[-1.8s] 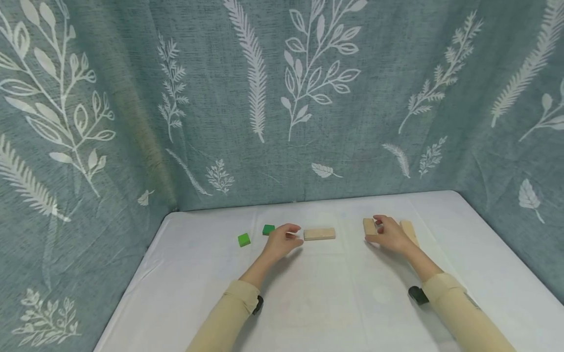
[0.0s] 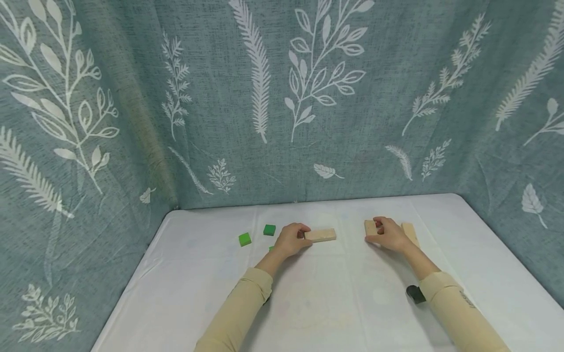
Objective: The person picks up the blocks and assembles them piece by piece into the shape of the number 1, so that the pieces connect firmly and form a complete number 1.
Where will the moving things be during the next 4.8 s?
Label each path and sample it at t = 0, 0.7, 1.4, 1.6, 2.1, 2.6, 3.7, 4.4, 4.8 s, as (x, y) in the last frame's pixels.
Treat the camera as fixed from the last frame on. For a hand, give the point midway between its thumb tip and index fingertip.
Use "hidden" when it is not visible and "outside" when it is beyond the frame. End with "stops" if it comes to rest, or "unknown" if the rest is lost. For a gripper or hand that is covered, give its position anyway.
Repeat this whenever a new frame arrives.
long pale wooden block: (320, 235) (319, 237) (317, 246) (317, 251) (318, 263) (319, 277) (324, 308) (326, 318) (327, 322)
left hand: (299, 234) (297, 236) (295, 246) (294, 250) (295, 262) (296, 276) (300, 304) (301, 317) (302, 321)

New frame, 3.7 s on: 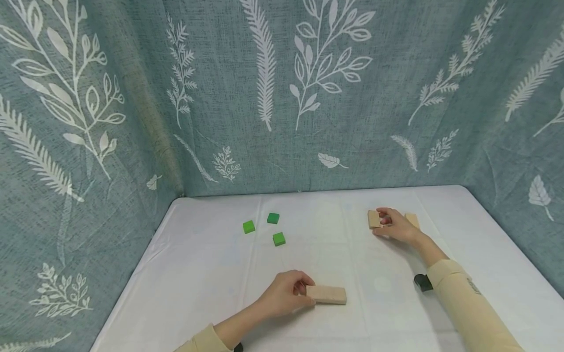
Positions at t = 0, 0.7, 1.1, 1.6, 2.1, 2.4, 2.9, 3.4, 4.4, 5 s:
long pale wooden block: (326, 294) (328, 304) (329, 308) stops
short pale wooden block: (374, 219) (374, 219) (374, 219) (374, 220) (374, 220) (374, 220) (373, 221) (369, 222) (358, 232) (351, 242)
left hand: (302, 290) (304, 302) (304, 307) (303, 307) stops
right hand: (360, 218) (361, 218) (362, 218) (362, 218) (362, 219) (361, 219) (361, 219) (358, 220) (348, 231) (341, 240)

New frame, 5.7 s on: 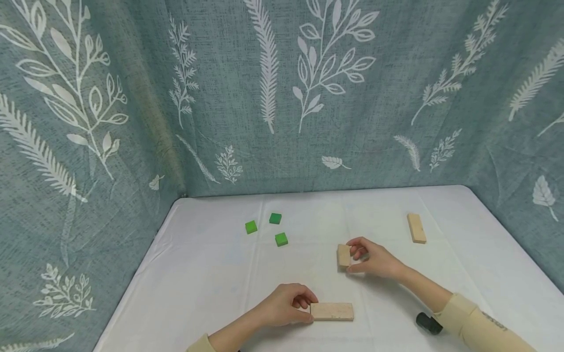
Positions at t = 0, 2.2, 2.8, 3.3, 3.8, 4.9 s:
short pale wooden block: (344, 256) (330, 287) stops
right hand: (334, 254) (320, 283) (320, 284) (320, 282) (320, 283) (334, 266)

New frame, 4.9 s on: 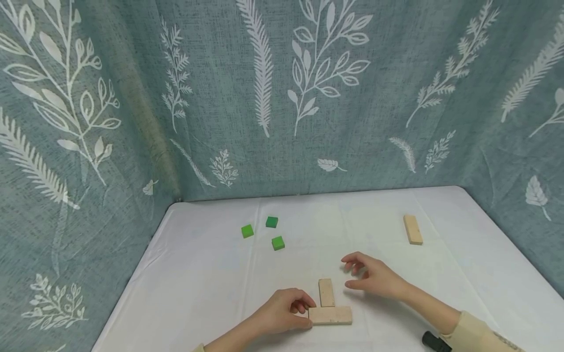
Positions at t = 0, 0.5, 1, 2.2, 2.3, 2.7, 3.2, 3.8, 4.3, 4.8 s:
right hand: (331, 269) (343, 258) (352, 248) (374, 226) (377, 224) (384, 221) (391, 221) (393, 225) stops

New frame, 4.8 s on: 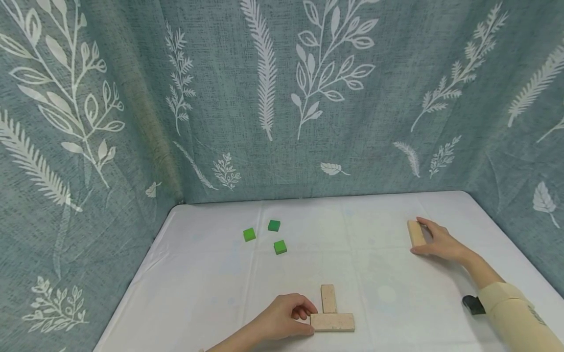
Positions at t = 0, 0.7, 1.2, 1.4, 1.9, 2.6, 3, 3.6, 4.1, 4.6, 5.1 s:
long tan wooden block: (417, 234) (413, 233) (405, 234) (401, 235) (389, 237) (373, 243) (363, 246) (352, 252) (345, 255) (336, 259) (331, 261)
right hand: (399, 232) (396, 230) (388, 231) (384, 232) (371, 234) (356, 238) (347, 241) (336, 246) (330, 250) (321, 254) (315, 256)

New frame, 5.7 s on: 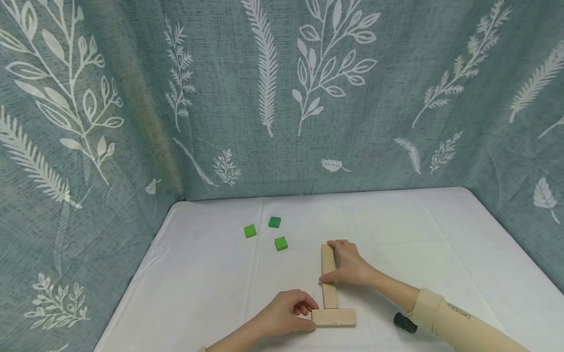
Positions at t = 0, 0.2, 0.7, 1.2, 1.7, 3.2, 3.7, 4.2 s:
right hand: (312, 256) (312, 256) (312, 254) (312, 255) (307, 252) (287, 230) (280, 225) (274, 222)

